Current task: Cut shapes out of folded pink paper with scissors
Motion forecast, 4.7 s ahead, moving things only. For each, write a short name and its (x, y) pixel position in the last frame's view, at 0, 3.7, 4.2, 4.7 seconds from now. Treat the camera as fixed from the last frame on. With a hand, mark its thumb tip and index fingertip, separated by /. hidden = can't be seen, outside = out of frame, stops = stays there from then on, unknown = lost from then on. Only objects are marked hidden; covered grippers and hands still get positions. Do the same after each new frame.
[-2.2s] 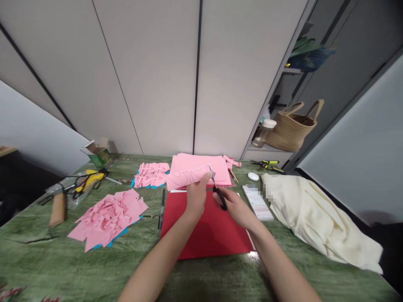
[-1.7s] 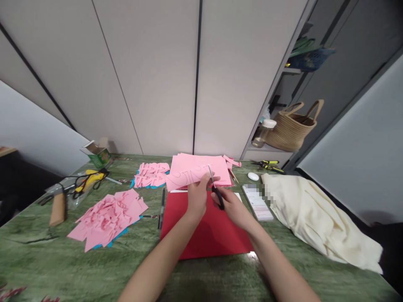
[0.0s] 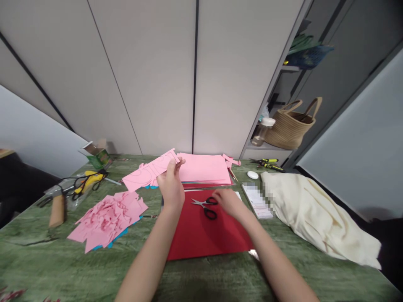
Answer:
folded pink paper with drawn pattern: (152, 171) (194, 166) (196, 167) (188, 165)
left hand: (173, 159)/(180, 160) (213, 177)/(215, 175) (214, 178)/(217, 175) (207, 171)/(209, 173)

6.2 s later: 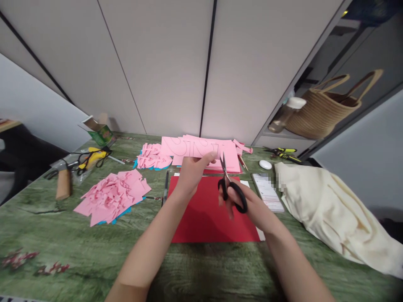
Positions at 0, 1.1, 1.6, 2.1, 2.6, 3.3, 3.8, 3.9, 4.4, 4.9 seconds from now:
black-handled scissors: (228, 184) (237, 178) (235, 179) (234, 179) (233, 179) (237, 178) (240, 183) (240, 184) (238, 189) (239, 188)
folded pink paper with drawn pattern: (190, 148) (206, 154) (204, 155) (204, 155) (205, 155) (207, 151) (204, 147) (204, 148) (202, 150) (205, 147)
left hand: (216, 153)/(215, 156) (229, 161)/(230, 158) (228, 163)/(229, 163) (229, 164)/(229, 159) (229, 163)/(229, 158) (231, 162)/(233, 159) (228, 165)/(229, 162) (227, 167)/(228, 162) (220, 174)/(223, 166) (220, 170)/(220, 168)
right hand: (225, 188)/(225, 197) (234, 179)/(231, 188) (233, 180)/(231, 190) (230, 180)/(227, 189) (229, 181)/(226, 190) (234, 180)/(231, 191) (236, 188)/(237, 196) (235, 190)/(237, 199) (236, 195)/(236, 201) (237, 194)/(237, 201)

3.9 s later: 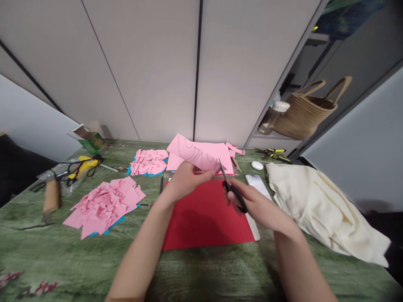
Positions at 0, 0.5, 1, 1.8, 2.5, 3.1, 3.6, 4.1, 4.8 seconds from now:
black-handled scissors: (230, 186) (229, 191) (229, 190) (228, 190) (229, 189) (233, 184) (235, 184) (239, 187) (235, 189)
folded pink paper with drawn pattern: (195, 153) (194, 155) (196, 152) (196, 149) (197, 149) (208, 145) (211, 144) (208, 148) (193, 148)
left hand: (217, 170)/(218, 166) (211, 177)/(214, 169) (211, 174)/(211, 172) (211, 172)/(212, 169) (209, 173)/(211, 170) (153, 170)/(148, 174) (183, 174)/(181, 175) (203, 160)/(203, 161) (195, 156)/(193, 162)
right hand: (226, 192)/(229, 200) (227, 197)/(228, 203) (227, 195)/(228, 203) (226, 195)/(230, 204) (227, 196)/(234, 204) (229, 188)/(235, 197) (231, 189)/(239, 197) (236, 193)/(247, 200) (232, 197)/(238, 203)

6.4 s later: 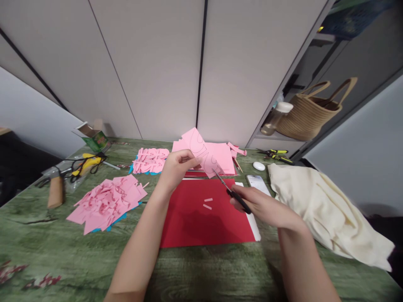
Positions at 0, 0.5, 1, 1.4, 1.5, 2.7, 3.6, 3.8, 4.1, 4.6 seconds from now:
black-handled scissors: (231, 192) (231, 191) (230, 187) (229, 185) (230, 185) (227, 180) stops
left hand: (200, 159)/(199, 165) (200, 157)/(198, 163) (202, 158)/(201, 164) (203, 156)/(202, 163) (203, 157)/(201, 163) (210, 159)/(209, 163) (208, 158)/(208, 160) (207, 158)/(207, 161) (206, 157)/(206, 160) (203, 156)/(204, 160)
right hand: (230, 199)/(239, 206) (228, 196)/(237, 206) (230, 191)/(230, 202) (231, 189)/(227, 198) (232, 190)/(227, 198) (223, 183)/(221, 190) (222, 183)/(218, 188) (222, 183)/(218, 188) (221, 183)/(218, 190) (220, 185)/(219, 192)

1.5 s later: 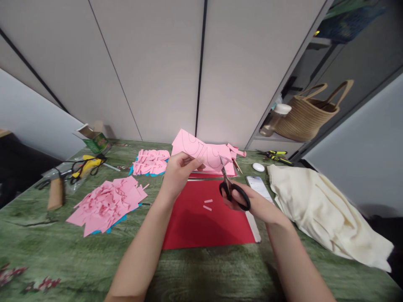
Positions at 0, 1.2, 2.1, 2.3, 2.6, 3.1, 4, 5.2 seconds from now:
folded pink paper with drawn pattern: (200, 150) (203, 153) (202, 151) (202, 150) (200, 149) (199, 149) (194, 145) (190, 144)
left hand: (202, 159)/(201, 164) (210, 161)/(209, 164) (208, 159)/(208, 162) (207, 159)/(207, 162) (206, 159)/(206, 161) (203, 158)/(204, 161) (198, 155)/(199, 161) (190, 152)/(190, 158)
right hand: (232, 191)/(227, 199) (223, 184)/(221, 191) (221, 184)/(218, 189) (222, 184)/(218, 190) (221, 185)/(218, 192) (219, 186)/(219, 193) (217, 188)/(221, 197) (230, 195)/(229, 205)

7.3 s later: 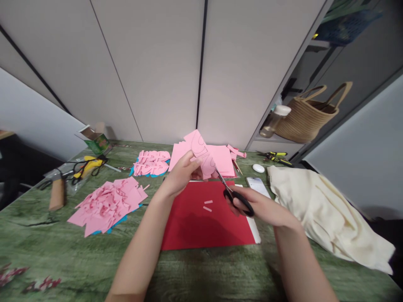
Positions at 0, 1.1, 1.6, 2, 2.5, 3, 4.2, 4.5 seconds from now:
black-handled scissors: (230, 193) (228, 191) (226, 188) (228, 193) (224, 196) (224, 195) (222, 191) (222, 187)
left hand: (205, 161)/(208, 158) (206, 161)/(210, 158) (201, 160)/(199, 164) (198, 155)/(195, 163) (201, 156)/(198, 164) (203, 157)/(201, 164) (198, 158)/(198, 162) (204, 160)/(204, 166)
right hand: (230, 198)/(230, 206) (226, 195)/(231, 205) (224, 192)/(230, 203) (226, 198)/(233, 205) (222, 201)/(228, 208) (223, 200)/(228, 208) (219, 195)/(222, 202) (219, 189)/(218, 198)

